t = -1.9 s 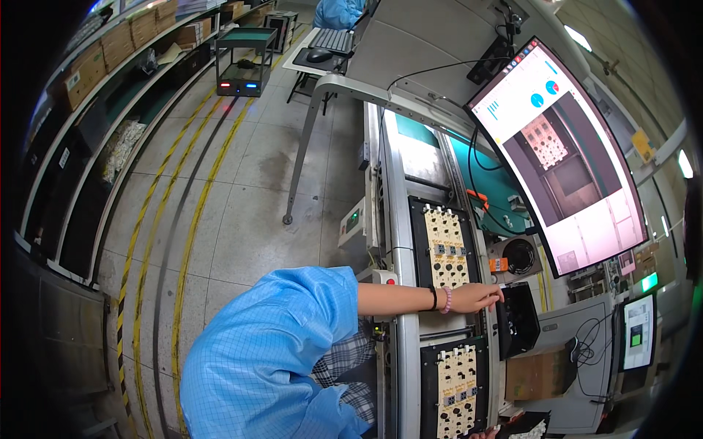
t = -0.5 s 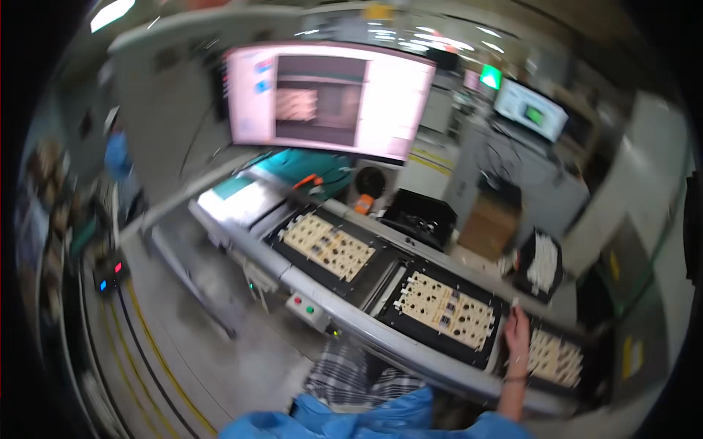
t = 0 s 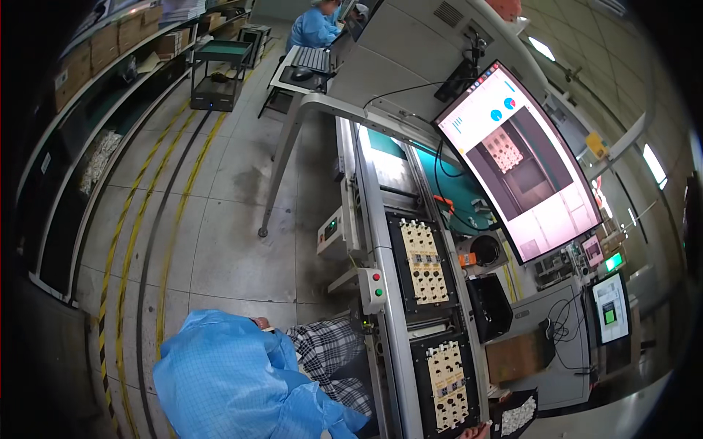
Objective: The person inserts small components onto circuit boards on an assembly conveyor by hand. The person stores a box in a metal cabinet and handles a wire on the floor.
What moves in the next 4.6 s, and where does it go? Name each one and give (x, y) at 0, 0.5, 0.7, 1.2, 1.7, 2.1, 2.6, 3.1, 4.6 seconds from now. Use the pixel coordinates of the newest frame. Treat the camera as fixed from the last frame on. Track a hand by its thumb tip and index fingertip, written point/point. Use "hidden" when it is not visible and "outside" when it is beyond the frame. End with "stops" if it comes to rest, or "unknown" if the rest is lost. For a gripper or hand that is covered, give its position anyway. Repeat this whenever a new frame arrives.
small white connector: (494, 421) (499, 422) (491, 421) (495, 419) (475, 429) (474, 428) (477, 426) (469, 430) (468, 425)
small black component: hidden hidden hidden hidden hidden (487, 292) (471, 339) (464, 353) (455, 361)
left hand: (276, 322)/(276, 324) (269, 304)/(266, 307) (287, 303)/(280, 304) (482, 307)/(485, 305) (471, 293)/(471, 293) (486, 292)/(489, 292) (469, 335)/(474, 338) (462, 348)/(466, 351) (453, 359)/(459, 360)
right hand: (488, 424)/(484, 419) (494, 430)/(490, 427) (479, 428)/(478, 425) (467, 428)/(470, 427) (441, 436)/(448, 436) stops

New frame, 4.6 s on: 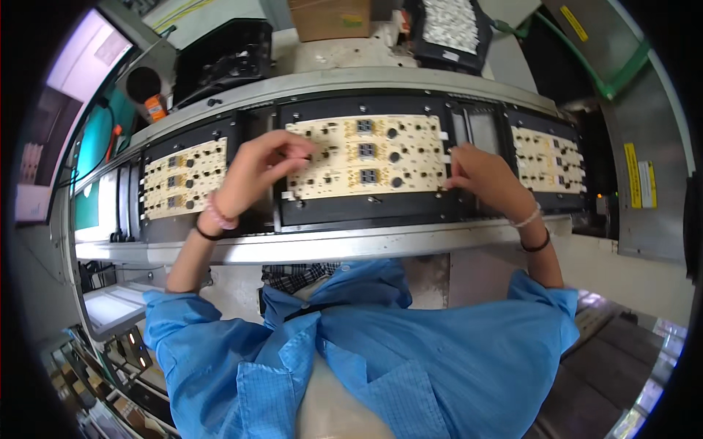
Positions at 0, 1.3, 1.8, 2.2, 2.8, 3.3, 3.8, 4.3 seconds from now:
left hand: (303, 164)/(310, 148) (295, 188)/(288, 142) (303, 200)/(291, 156) (306, 215)/(293, 168) (292, 236)/(279, 186) (288, 240)/(248, 186) (289, 249)/(260, 189) (246, 127)/(244, 114)
right hand: (451, 182)/(463, 173) (454, 145)/(450, 127) (453, 168)/(453, 141) (447, 181)/(452, 156) (420, 191)/(415, 166) (375, 172)/(374, 155) (373, 127)/(381, 127) (333, 103)/(323, 97)

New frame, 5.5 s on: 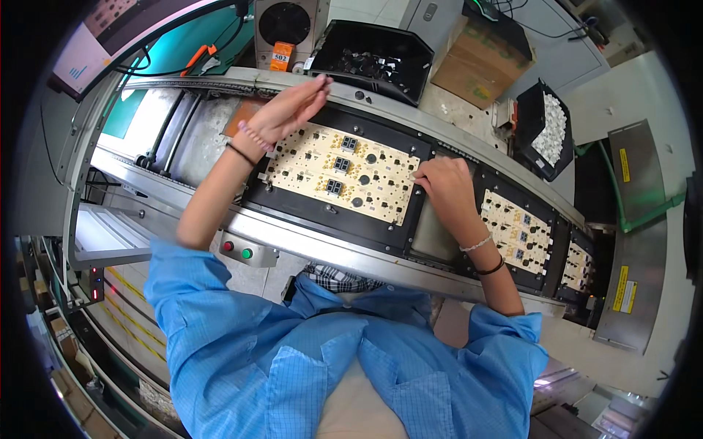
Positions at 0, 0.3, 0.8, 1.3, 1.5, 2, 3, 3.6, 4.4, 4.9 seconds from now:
small white connector: hidden hidden hidden hidden hidden hidden (524, 116) (444, 153) (441, 160) (446, 159)
small black component: (327, 80) (295, 85) (278, 85) (270, 92) (261, 89) (282, 102) (328, 132) (311, 122) (322, 149) (320, 152)
left hand: (315, 79)/(329, 83) (282, 86)/(296, 84) (267, 88)/(281, 86) (262, 90)/(274, 93) (254, 91)/(265, 91) (263, 85)/(270, 81) (323, 137)/(326, 132) (311, 127)/(310, 119) (318, 153)/(321, 149) (318, 154)/(317, 149)
right hand: (419, 180)/(421, 176) (422, 179)/(424, 177) (419, 198)/(419, 185) (547, 131)/(555, 120) (535, 121)/(548, 112) (544, 116)/(547, 114) (532, 113)/(519, 101) (457, 151)/(438, 142) (448, 159)/(433, 152) (455, 154)/(446, 153)

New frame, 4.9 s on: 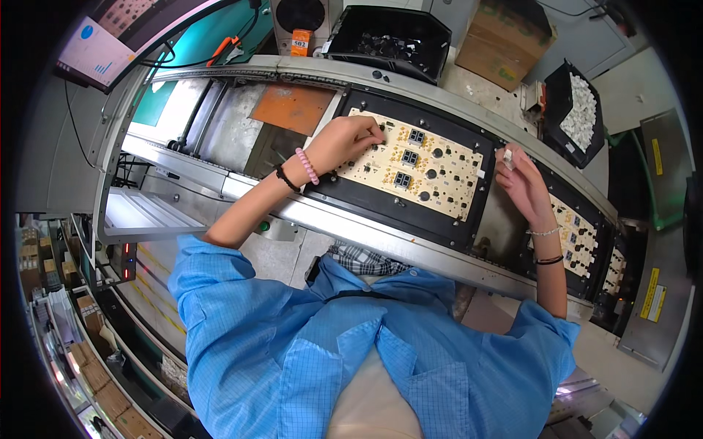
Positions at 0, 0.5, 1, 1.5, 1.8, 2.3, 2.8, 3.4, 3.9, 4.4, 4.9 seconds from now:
small white connector: (507, 156) (497, 169) (475, 194) stops
small white connector: hidden hidden hidden hidden hidden (509, 187) (513, 184) (469, 217) (470, 217) (471, 219) hidden
small black component: hidden hidden hidden (318, 138) (359, 157) (379, 166) stops
left hand: (377, 144)/(375, 139) (363, 124)/(373, 127) (303, 134)/(317, 116) (309, 137)/(319, 133) (351, 158)/(355, 156) (374, 166)/(376, 160) (372, 167)/(376, 161) (332, 154)/(344, 146) (331, 151)/(342, 139) (345, 156)/(353, 127) (342, 176)/(354, 146)
right hand: (515, 151)/(506, 149) (502, 168)/(494, 166) (471, 199)/(480, 192) (473, 200)/(482, 195) (477, 201)/(485, 193) (513, 187)/(508, 174) (523, 180)/(506, 175) (474, 222)/(480, 212) (470, 220)/(475, 212) (474, 197)/(482, 178) (469, 216)/(477, 196)

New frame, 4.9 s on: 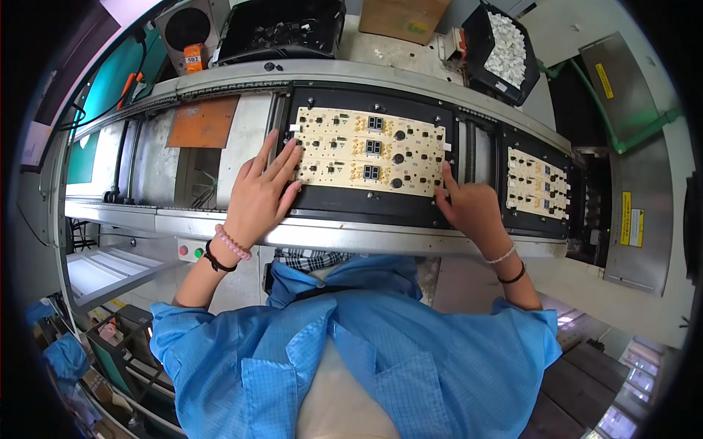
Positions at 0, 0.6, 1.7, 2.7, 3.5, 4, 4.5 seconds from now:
left hand: (296, 184)/(300, 147) (291, 206)/(294, 173) (299, 257)/(304, 245) (252, 221)/(238, 217) (249, 244)/(248, 246) (216, 262)/(221, 262) (221, 276)/(228, 274)
right hand: (440, 189)/(444, 167) (445, 195)/(441, 183) (404, 152)/(390, 137) (303, 208)/(296, 213) (311, 239)/(293, 241) (300, 243)/(286, 247) (294, 261)/(292, 259)

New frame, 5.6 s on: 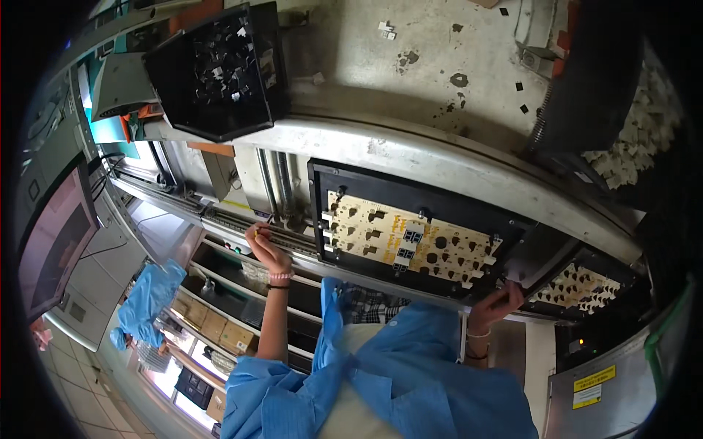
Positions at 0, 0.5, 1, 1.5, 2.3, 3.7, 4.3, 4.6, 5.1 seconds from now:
left hand: (256, 234)/(264, 227) (251, 231)/(256, 223) (244, 233)/(251, 225) (241, 236)/(249, 229) (332, 286)/(336, 281) (304, 283)/(310, 282) (286, 293)/(290, 289) (294, 299)/(299, 295) (320, 301)/(325, 300)
right hand: (504, 289)/(512, 281) (491, 289)/(496, 278) (484, 280)/(490, 269) (487, 278)/(493, 271) (460, 305)/(458, 299) (358, 285)/(359, 279) (403, 281)/(411, 277) (373, 272)/(378, 266) (219, 196)/(216, 184)

